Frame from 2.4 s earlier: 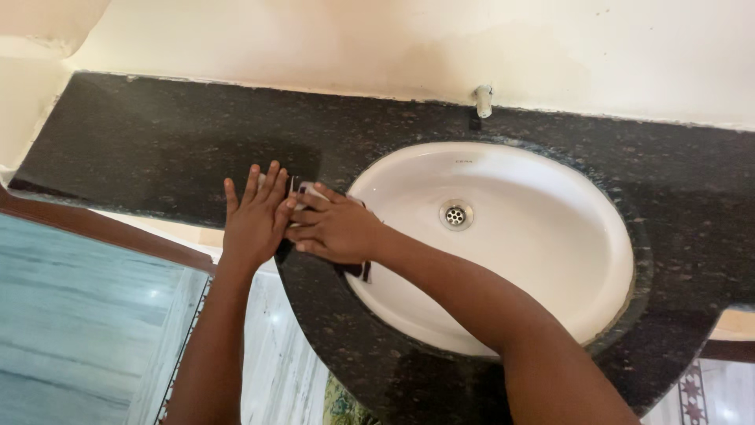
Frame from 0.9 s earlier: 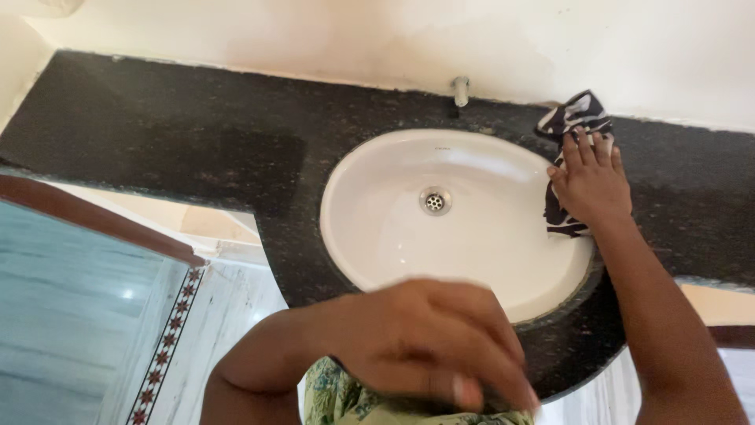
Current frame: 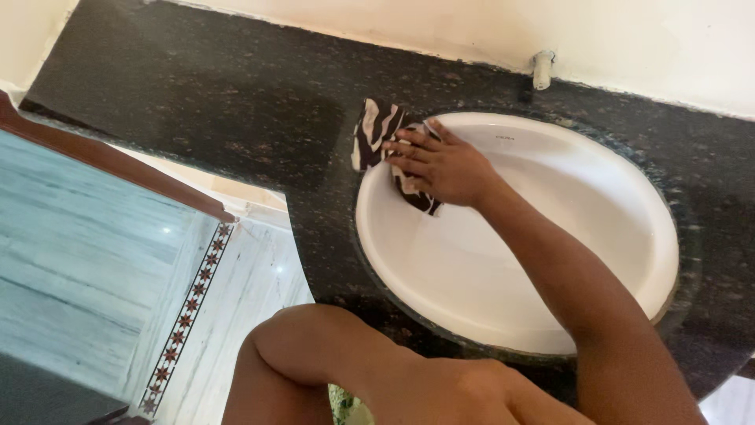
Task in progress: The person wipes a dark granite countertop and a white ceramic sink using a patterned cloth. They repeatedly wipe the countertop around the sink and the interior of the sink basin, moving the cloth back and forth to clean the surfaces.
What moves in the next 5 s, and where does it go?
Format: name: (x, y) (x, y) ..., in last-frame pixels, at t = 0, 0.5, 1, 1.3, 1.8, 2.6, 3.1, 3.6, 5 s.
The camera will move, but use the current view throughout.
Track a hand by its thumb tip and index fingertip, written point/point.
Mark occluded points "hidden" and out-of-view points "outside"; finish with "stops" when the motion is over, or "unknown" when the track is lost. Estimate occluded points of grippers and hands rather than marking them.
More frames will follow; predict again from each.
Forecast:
black and white patterned cloth: (395, 153) (614, 166) (504, 306) (375, 241) (430, 110) (488, 275) (402, 156) (569, 182) (460, 179)
left hand: (533, 391)/(565, 395) (519, 298)/(524, 292) (380, 64)/(376, 66) (344, 57)/(352, 60) (363, 70)/(365, 73) (386, 86)/(383, 87) (363, 73)/(369, 77) (389, 84)/(389, 85) (416, 100)/(414, 96)
right hand: (407, 184)/(391, 154) (617, 201)/(617, 157) (532, 359)/(518, 310) (389, 303)/(380, 251) (445, 146)/(423, 117) (483, 331)/(476, 278) (431, 84)/(406, 102) (574, 149)/(555, 157) (427, 210)/(436, 169)

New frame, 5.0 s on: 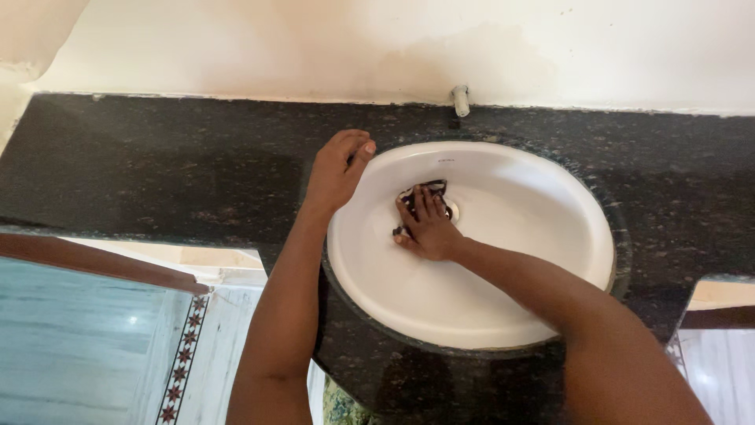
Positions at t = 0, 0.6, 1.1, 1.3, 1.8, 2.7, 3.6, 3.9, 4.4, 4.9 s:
black and white patterned cloth: (421, 205) (420, 204) (449, 293) (377, 298) (474, 223) (343, 235) (529, 251) (438, 299) (429, 219) (431, 207)
left hand: (371, 143)/(368, 141) (371, 148)/(367, 143) (366, 147)/(364, 143) (365, 147)/(362, 146) (369, 149)/(366, 147) (348, 138)/(354, 134) (356, 145)/(355, 141) (389, 164)/(388, 158) (420, 207)/(425, 192) (431, 210)/(424, 204)
right hand: (397, 238)/(398, 200) (412, 230)/(401, 199) (458, 323)/(438, 296) (387, 314)/(362, 285) (468, 241)/(464, 209) (341, 268)/(319, 238) (521, 292)/(521, 262) (452, 339)/(440, 299) (438, 212)/(425, 196) (441, 220)/(440, 179)

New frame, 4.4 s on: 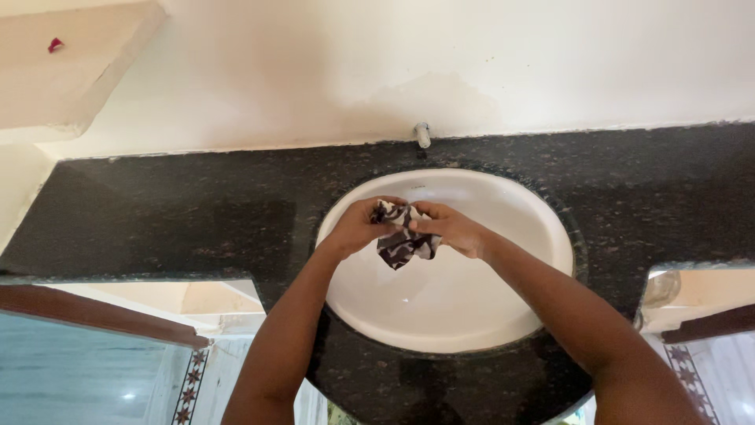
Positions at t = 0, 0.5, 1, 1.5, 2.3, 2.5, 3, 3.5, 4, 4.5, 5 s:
black and white patterned cloth: (405, 233) (405, 222) (414, 229) (349, 152) (313, 209) (354, 190) (299, 190) (268, 241) (275, 228) (326, 212) (218, 190)
left hand: (395, 222)/(400, 210) (405, 224)/(399, 220) (377, 217)/(382, 213) (309, 143)/(317, 134) (357, 203)/(353, 169) (391, 190)/(401, 162) (331, 180)/(325, 152) (297, 232)/(273, 198) (312, 213)/(281, 183) (345, 204)/(347, 176) (234, 169)/(219, 150)
right hand: (409, 224)/(399, 214) (413, 232)/(410, 197) (435, 221)/(435, 218) (356, 175)/(371, 166) (400, 301)/(387, 279) (396, 306)/(381, 284) (407, 301)/(396, 278) (410, 284)/(401, 264) (409, 301)/(388, 276) (410, 297)/(384, 265) (413, 296)/(396, 266)

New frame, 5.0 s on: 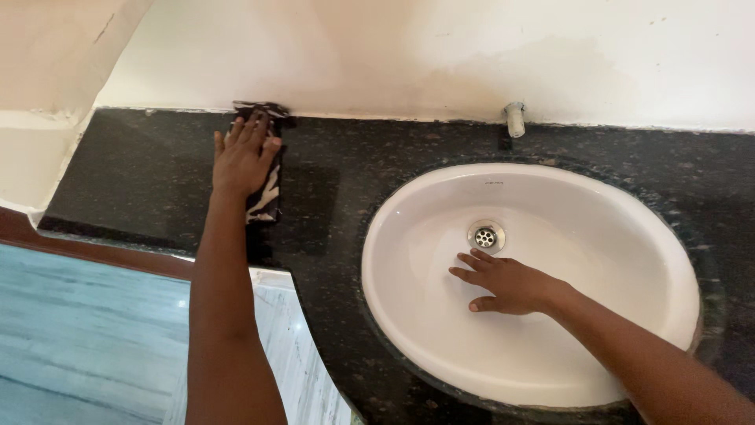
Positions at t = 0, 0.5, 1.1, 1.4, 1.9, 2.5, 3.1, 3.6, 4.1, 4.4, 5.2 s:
black and white patterned cloth: (260, 163) (253, 192) (255, 234) (207, 205) (259, 154) (286, 175) (193, 154) (170, 174) (150, 181) (130, 189) (114, 229)
left hand: (277, 140)/(262, 116) (276, 168)/(239, 148) (282, 215)/(234, 198) (229, 175)/(182, 168) (285, 126)/(244, 113) (306, 158)/(298, 126) (204, 133)/(192, 114) (159, 131)/(154, 125) (131, 150)/(113, 139) (124, 163)/(97, 160) (97, 204)/(68, 237)
right hand: (471, 310)/(453, 269) (463, 318)/(442, 278) (461, 324)/(443, 287) (460, 324)/(443, 288) (456, 324)/(442, 286) (461, 305)/(451, 278) (312, 237)/(309, 202) (296, 240)/(314, 203) (297, 234)/(312, 204) stops

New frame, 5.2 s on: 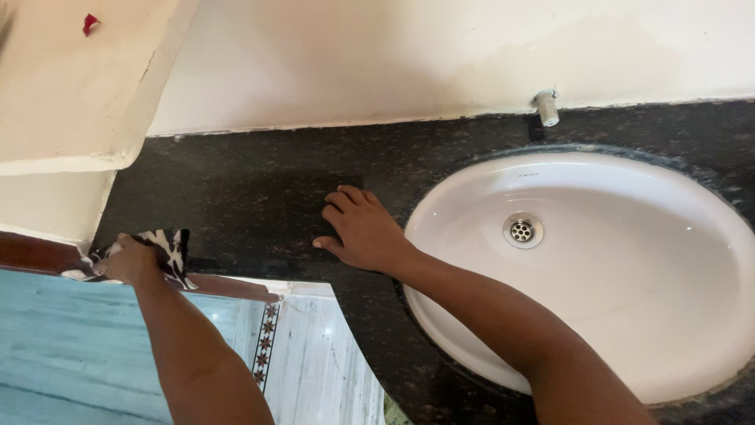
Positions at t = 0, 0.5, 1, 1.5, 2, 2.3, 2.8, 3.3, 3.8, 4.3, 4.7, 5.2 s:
black and white patterned cloth: (139, 257) (204, 263) (281, 270) (323, 277) (367, 340) (434, 420) (364, 320) (319, 214) (386, 182) (505, 154) (483, 171) (391, 214)
left hand: (122, 235)/(98, 269) (184, 240)/(167, 267) (283, 240)/(238, 275) (343, 256)/(297, 265) (382, 317)/(344, 298) (459, 414)/(397, 383) (380, 310)/(341, 273) (343, 187)/(302, 167) (414, 145)/(365, 132) (545, 169)/(517, 124) (500, 185)/(508, 136) (421, 229)/(367, 171)
right hand: (318, 245)/(329, 217) (319, 245)/(330, 216) (325, 250)/(329, 222) (509, 228)/(506, 208) (519, 247)/(517, 233) (520, 257)/(516, 238) (518, 278)/(507, 254) (520, 296)/(505, 269) (515, 291)/(505, 267) (511, 292)/(502, 269) (510, 279)/(501, 260) (529, 263)/(519, 248)

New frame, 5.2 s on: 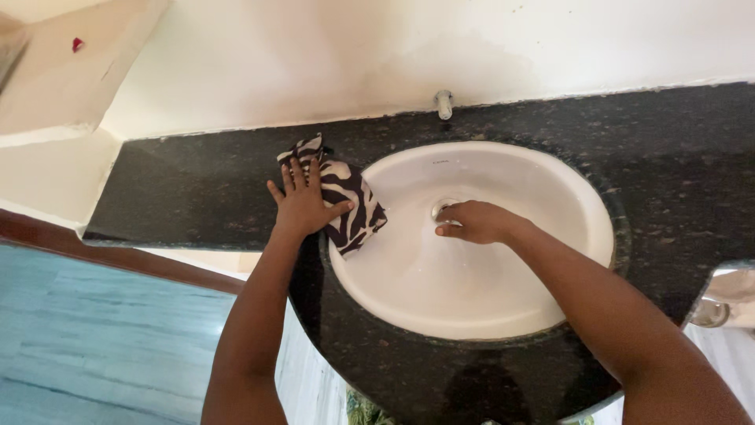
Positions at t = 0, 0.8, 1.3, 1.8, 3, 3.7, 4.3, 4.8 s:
black and white patterned cloth: (330, 195) (325, 275) (321, 173) (291, 157) (341, 342) (250, 199) (358, 146) (453, 142)
left hand: (353, 206)/(311, 159) (350, 273)/(303, 238) (364, 175)/(314, 140) (328, 142)/(279, 130) (361, 333)/(303, 298) (265, 182)/(212, 189) (374, 127)/(323, 125) (474, 123)/(412, 120)
right hand: (440, 232)/(438, 222) (445, 240)/(445, 227) (436, 261)/(435, 245) (438, 254)/(440, 242) (446, 248)/(443, 229) (446, 262)/(442, 242) (438, 267)/(433, 247) (435, 268)/(426, 252)

